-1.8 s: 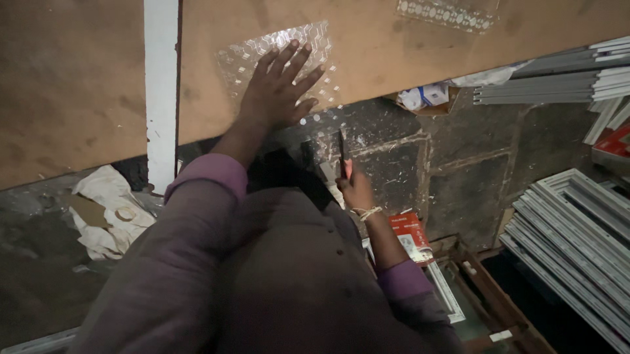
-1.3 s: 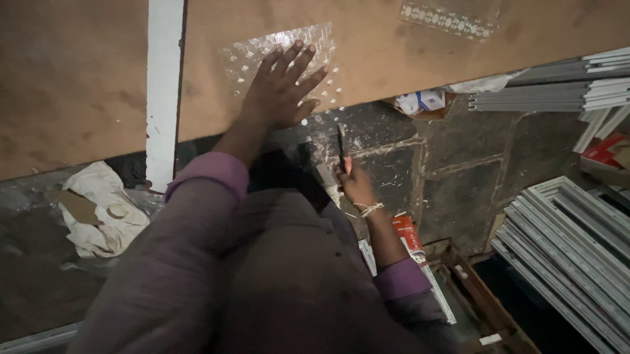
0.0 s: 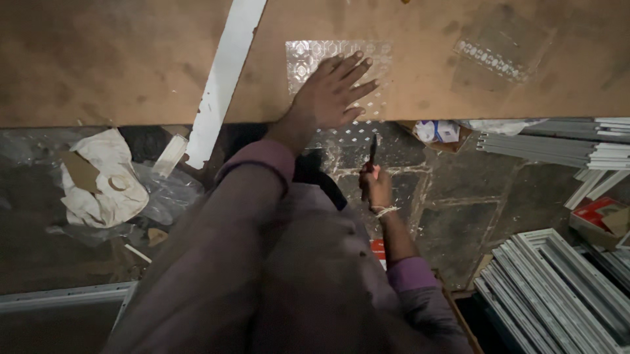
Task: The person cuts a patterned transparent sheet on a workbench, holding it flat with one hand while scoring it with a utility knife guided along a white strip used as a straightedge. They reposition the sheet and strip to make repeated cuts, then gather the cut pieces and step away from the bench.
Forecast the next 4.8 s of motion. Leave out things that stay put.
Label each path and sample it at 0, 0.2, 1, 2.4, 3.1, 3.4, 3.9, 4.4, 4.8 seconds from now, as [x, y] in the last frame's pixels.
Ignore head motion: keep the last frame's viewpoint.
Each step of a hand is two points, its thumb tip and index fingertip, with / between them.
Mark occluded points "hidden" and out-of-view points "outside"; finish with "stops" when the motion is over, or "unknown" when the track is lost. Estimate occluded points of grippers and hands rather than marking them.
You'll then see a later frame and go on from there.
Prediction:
patterned transparent sheet: [338, 93] [336, 93] [334, 92] [334, 82] [334, 80] [335, 80] [337, 83] [342, 109] [343, 109]
red-handled pliers: [371, 162] [371, 162] [369, 162] [455, 166] [520, 109] [532, 123] [501, 131] [366, 179] [364, 182]
thin patterned transparent offcut: hidden hidden hidden [438, 140] [493, 63] [496, 66] [488, 69] stops
left hand: [362, 109]/[376, 78] [362, 110]/[375, 80] [361, 110]/[374, 79] [358, 100]/[371, 69] [319, 88]/[334, 64] [323, 89]/[335, 68] [321, 93]/[336, 70] [310, 98]/[340, 92] [326, 113]/[339, 100]
right hand: [365, 169]/[363, 169] [364, 169]/[362, 170] [364, 172]/[362, 170] [450, 157]/[445, 160] [509, 117]/[503, 120] [523, 116]/[519, 127] [491, 146]/[487, 142] [358, 188]/[358, 192] [357, 187]/[359, 187]

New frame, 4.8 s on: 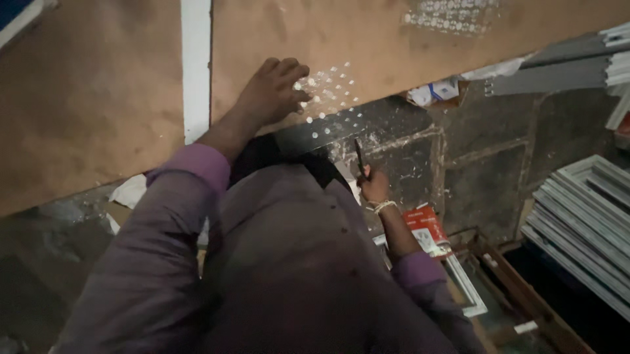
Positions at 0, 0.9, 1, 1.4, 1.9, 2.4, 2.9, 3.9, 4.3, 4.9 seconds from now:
red-handled pliers: [362, 165] [363, 155] [363, 155] [363, 157] [361, 154] [361, 153] [361, 154] [373, 169] [405, 77] [401, 13]
left hand: [299, 113]/[307, 99] [329, 104]/[343, 79] [329, 105]/[342, 79] [330, 103]/[343, 79] [331, 100]/[342, 80] [331, 101]/[344, 79] [328, 103]/[340, 82] [328, 101]/[341, 82] [318, 87]/[329, 60] [286, 148]/[274, 146]
right hand: [356, 172]/[359, 171] [362, 160]/[367, 162] [361, 160]/[366, 162] [360, 160]/[366, 169] [354, 152]/[356, 169] [352, 151]/[354, 161] [353, 152]/[352, 156] [366, 166]/[364, 174] [399, 91]/[414, 83] outside

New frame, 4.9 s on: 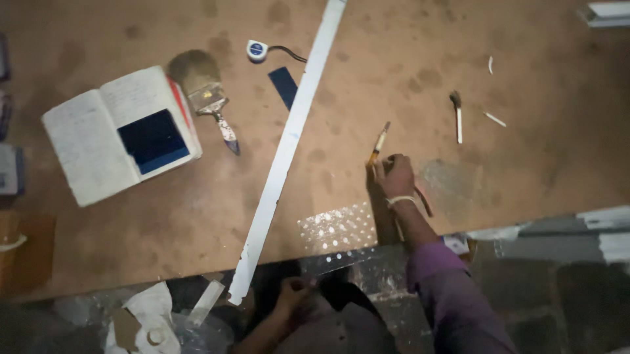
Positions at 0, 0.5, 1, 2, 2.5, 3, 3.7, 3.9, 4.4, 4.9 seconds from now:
patterned transparent sheet: [340, 238] [334, 231] [332, 226] [330, 259] [326, 215] [347, 220] [342, 237] [343, 237] [338, 237] [337, 236]
pen-shaped cutter with amber handle: [379, 144] [386, 174] [404, 295] [378, 294] [393, 297] [379, 296] [400, 292] [406, 292] [380, 300] [378, 298]
left hand: [315, 278]/[304, 275] [316, 263]/[323, 254] [326, 247]/[322, 251] [317, 281]/[321, 281] [327, 212]/[325, 203] [354, 234]/[353, 202] [355, 269]/[341, 268] [356, 260]/[348, 256] [331, 262]/[329, 256] [331, 268]/[332, 270]
right hand: [377, 161]/[391, 160] [382, 178]/[383, 173] [397, 292]/[397, 286] [370, 289]/[373, 289] [386, 295]/[394, 299] [372, 297]/[372, 294] [391, 290]/[391, 289] [397, 289]/[398, 291] [375, 300]/[376, 298] [372, 298]/[370, 293]

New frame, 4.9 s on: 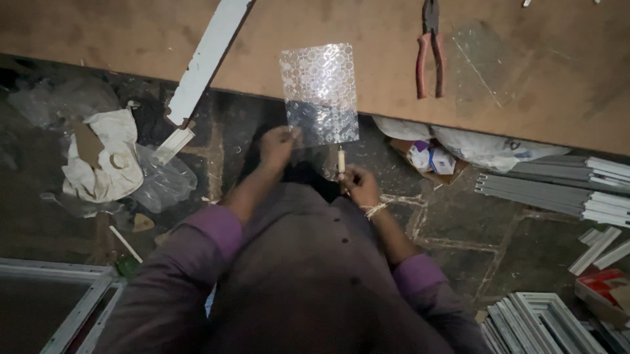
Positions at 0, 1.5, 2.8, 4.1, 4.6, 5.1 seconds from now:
patterned transparent sheet: [320, 95] [318, 91] [331, 90] [330, 89] [338, 87] [342, 86]
pen-shaped cutter with amber handle: [342, 167] [320, 168] [349, 165] [334, 163] [333, 161] [368, 174]
left hand: [302, 126]/[303, 131] [301, 127]/[301, 131] [268, 108]/[255, 110] [321, 134]/[320, 138] [318, 136]/[320, 134] [311, 131]/[308, 133]
right hand: [337, 173]/[337, 169] [318, 175]/[319, 170] [343, 168]/[344, 166] [331, 170]/[327, 166] [332, 169]/[329, 161] [365, 186]/[366, 174]

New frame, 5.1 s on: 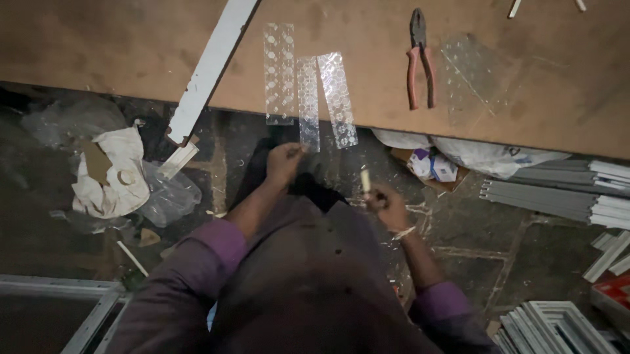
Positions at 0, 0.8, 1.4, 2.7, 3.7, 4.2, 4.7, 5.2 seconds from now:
patterned transparent sheet: [338, 100] [339, 99] [331, 103] [332, 108] [473, 74] [465, 70] hidden hidden
pen-shaped cutter with amber handle: [366, 185] [405, 79] [405, 79] [405, 79] [405, 79] [405, 79] hidden hidden
patterned transparent strip: [280, 74] [280, 74] [280, 74] [330, 111] [475, 77] hidden hidden hidden
narrow patterned transparent strip: [308, 103] [313, 99] [329, 105] [331, 109] [472, 74] hidden hidden hidden
left hand: [309, 145]/[307, 146] [318, 136]/[319, 133] [326, 150]/[317, 151] [318, 169]/[297, 178] [209, 196]/[192, 190] [197, 240]/[182, 234] [160, 285]/[161, 284] [170, 327]/[163, 330]
right hand: [364, 196]/[365, 184] [350, 125]/[348, 123] [332, 136]/[334, 132] [328, 140]/[328, 142] [493, 100]/[500, 91] [401, 71]/[409, 68] [137, 194]/[143, 189] [127, 188]/[129, 180]

